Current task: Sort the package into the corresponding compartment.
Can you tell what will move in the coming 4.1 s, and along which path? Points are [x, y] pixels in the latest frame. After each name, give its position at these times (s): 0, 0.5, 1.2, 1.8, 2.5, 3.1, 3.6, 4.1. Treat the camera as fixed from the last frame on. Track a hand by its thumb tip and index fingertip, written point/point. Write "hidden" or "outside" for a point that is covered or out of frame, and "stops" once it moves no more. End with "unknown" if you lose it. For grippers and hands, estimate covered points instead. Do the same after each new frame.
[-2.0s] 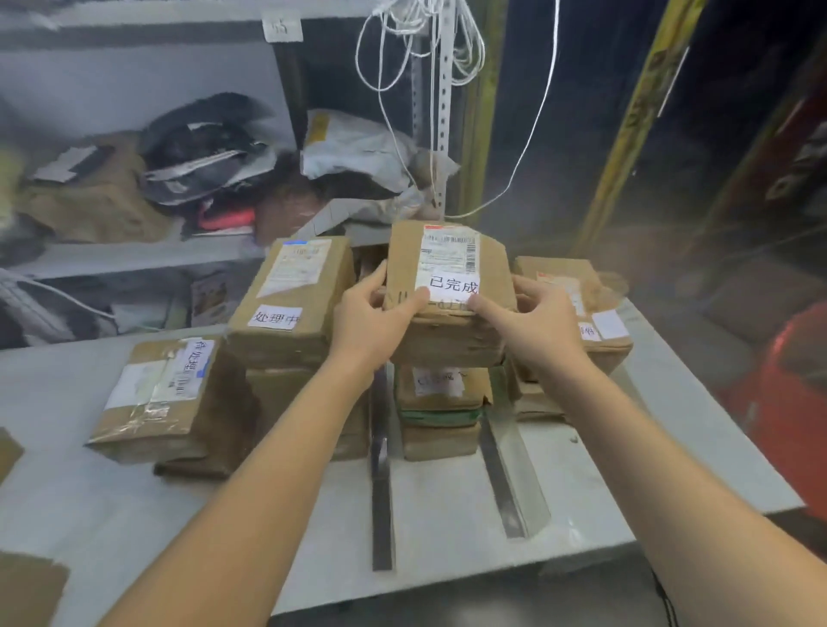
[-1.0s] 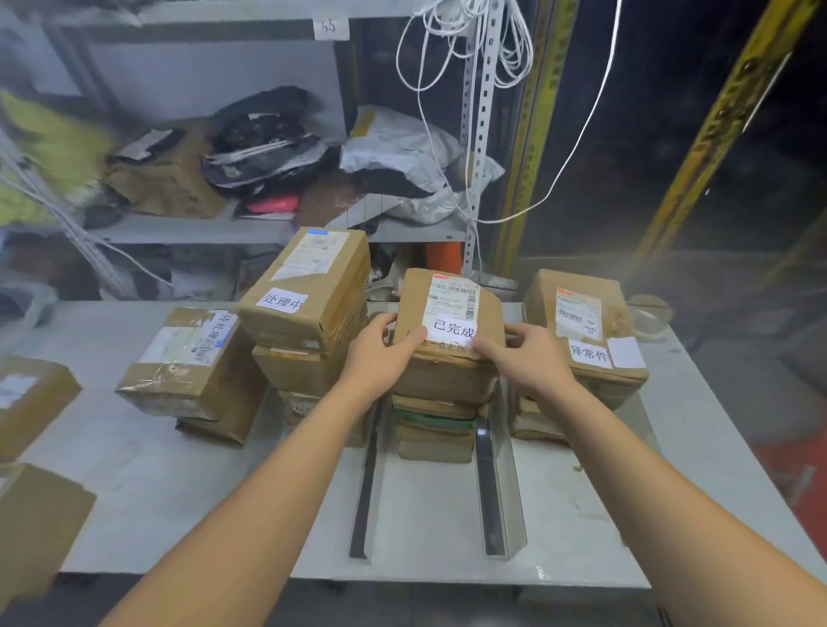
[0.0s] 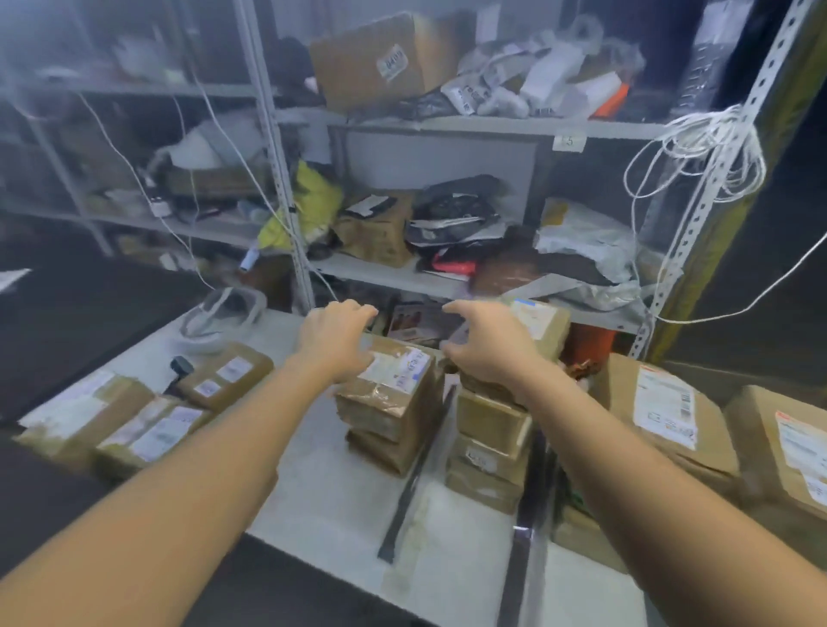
medium cardboard box labeled 待处理: [226, 378] [226, 378] [226, 378] [228, 377] [245, 349] [314, 315] [373, 347] [371, 348]
left hand: [379, 348]/[375, 304] [173, 344]/[180, 311] [192, 349]/[198, 332] [203, 369]/[212, 361] [212, 341]/[230, 321] [274, 313]/[290, 287] [339, 343]/[352, 321] [332, 331]/[342, 327]
right hand: [447, 339]/[444, 303] [263, 355]/[274, 329] [231, 355]/[243, 347] [209, 378]/[255, 370] [229, 358]/[261, 341] [307, 325]/[346, 309] [368, 355]/[403, 338] [371, 350]/[400, 342]

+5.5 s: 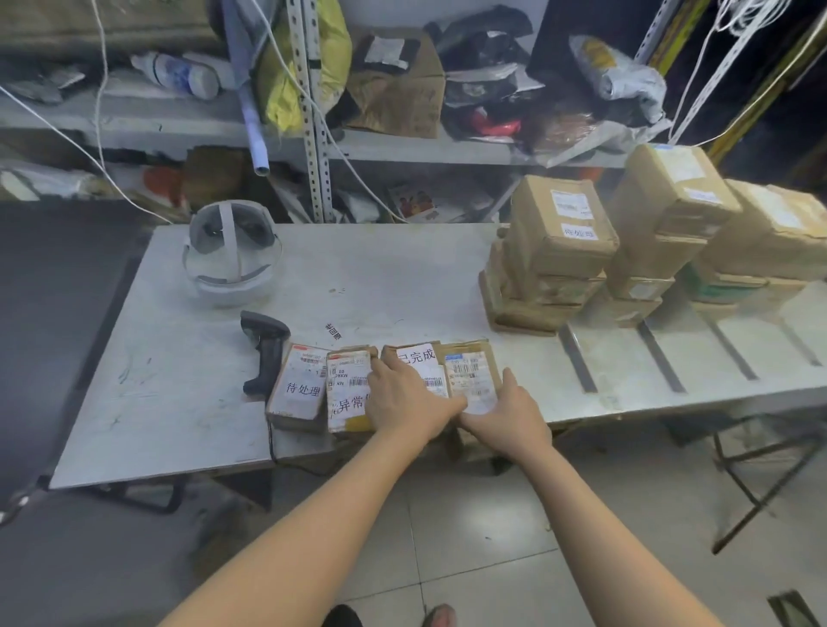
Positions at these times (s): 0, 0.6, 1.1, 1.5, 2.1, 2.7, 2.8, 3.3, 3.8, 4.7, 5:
small cardboard box labeled 已完成: [419, 367] [420, 365] [510, 305] [683, 287] [798, 286] [765, 325] [762, 324] [712, 349] [738, 346] [726, 347] [726, 347]
long cardboard box labeled 异常件: [470, 379] [480, 382] [582, 346] [753, 346] outside outside outside [821, 337] [824, 334] [808, 343] [808, 343]
left hand: [465, 399]/[388, 354] [468, 390]/[399, 353] [586, 328]/[506, 279] [784, 327]/[695, 252] outside/[809, 254] outside/[805, 303] outside/[805, 305] [795, 352]/[743, 331] [825, 344]/[786, 310] [522, 357]/[487, 318] [417, 365]/[372, 339]
right hand: [448, 408]/[502, 371] [473, 431]/[502, 404] [593, 390]/[615, 354] [772, 388]/[796, 360] outside outside outside outside outside [645, 330]/[627, 291] [527, 341]/[513, 306]

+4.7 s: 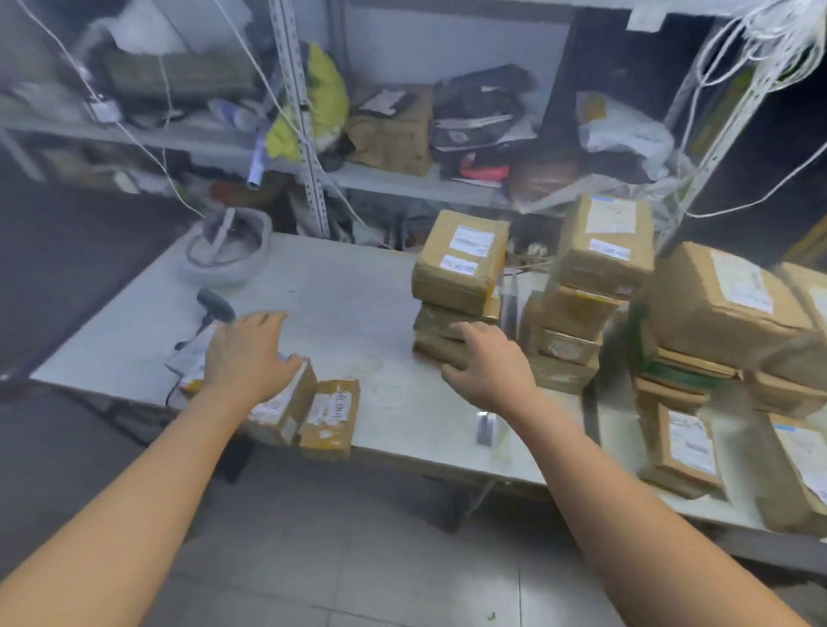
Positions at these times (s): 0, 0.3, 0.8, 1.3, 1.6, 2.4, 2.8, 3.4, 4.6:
yellow-taped box labeled 异常件: [196, 375] [196, 375] [196, 375] [207, 347] [202, 345] [206, 279] [326, 314] [413, 322] [638, 395]
small box with blue-marked 待处理 label: [284, 403] [284, 403] [284, 403] [282, 389] [281, 388] [321, 343] [421, 390] [439, 406] [436, 407]
left hand: [299, 351]/[285, 311] [234, 341]/[213, 312] [236, 375]/[209, 349] [220, 381]/[204, 353] [217, 374]/[201, 348] [238, 316]/[211, 287] [355, 350]/[321, 318] [434, 357]/[395, 324] [639, 422]/[584, 394]
right hand: [445, 363]/[453, 323] [348, 350]/[358, 318] [281, 358]/[299, 334] [237, 402]/[274, 378] [204, 397]/[270, 388] [273, 355]/[298, 358] [391, 398]/[426, 393] [405, 413]/[434, 411] [718, 408]/[727, 380]

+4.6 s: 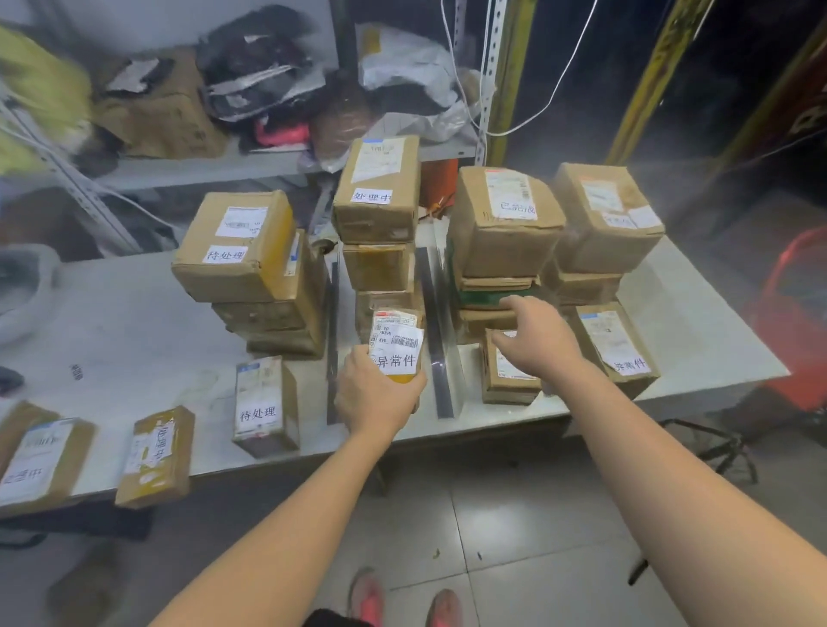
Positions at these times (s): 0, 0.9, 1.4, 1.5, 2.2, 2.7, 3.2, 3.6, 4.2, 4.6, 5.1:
yellow-taped box labeled 异常件: [395, 344] [611, 290] [613, 307] [622, 321] stops
small box with blue-marked 处理中 label: [45, 463] [45, 463] [45, 463] [45, 463] [45, 463] [45, 463] [45, 463] [41, 456] [49, 449] [56, 433] [87, 352]
small yellow-taped box labeled 处理中: [156, 455] [156, 455] [156, 455] [156, 455] [156, 455] [156, 455] [156, 455] [164, 443] [169, 435] [158, 420] [192, 369]
left hand: [424, 365]/[375, 353] [676, 303]/[612, 295] [706, 302]/[631, 311] [676, 292]/[620, 294] [137, 438]/[97, 400] outside [23, 473]/outside [37, 482]/outside [53, 468]/[11, 470] [50, 453]/[24, 455] [80, 390]/[48, 376]
right hand: [494, 327]/[502, 296] [691, 278]/[695, 251] [700, 271]/[692, 245] [684, 266]/[676, 235] [343, 358]/[337, 319] [154, 372]/[160, 334] [111, 436]/[137, 396] [83, 478]/[159, 423] [99, 473]/[158, 446] [80, 461]/[138, 436] [105, 413]/[178, 372]

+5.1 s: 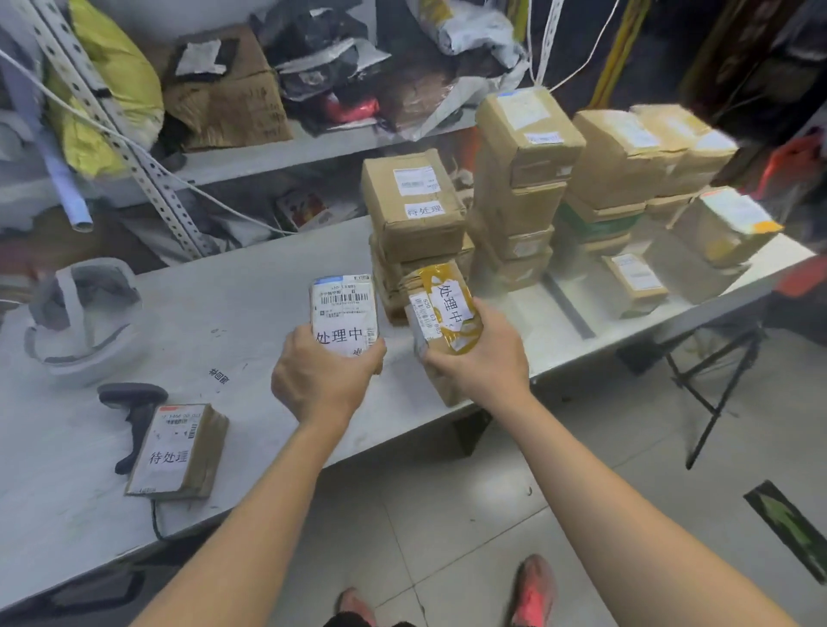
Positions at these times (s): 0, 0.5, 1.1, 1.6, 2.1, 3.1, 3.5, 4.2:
small box with blue-marked 处理中 label: [344, 315] [569, 256] [566, 270] [568, 284] [568, 301] [559, 308] stops
small yellow-taped box labeled 处理中: [443, 313] [580, 282] [566, 323] hidden hidden hidden hidden hidden
small box with red-marked 待处理 label: [177, 450] [177, 450] [177, 450] [177, 450] [177, 450] [188, 445] [192, 443] [253, 340]
left hand: [379, 341]/[329, 340] [620, 261]/[554, 267] [605, 272]/[557, 284] [601, 284]/[560, 294] [607, 298]/[557, 307] [269, 391]/[234, 385] [200, 469]/[138, 459] [275, 365]/[206, 344]
right hand: [421, 353]/[456, 309] [591, 300]/[608, 280] [575, 322]/[577, 311] [603, 308]/[603, 290] [626, 264]/[614, 239] [416, 309]/[392, 275] [340, 348]/[331, 312] [389, 316]/[379, 278]

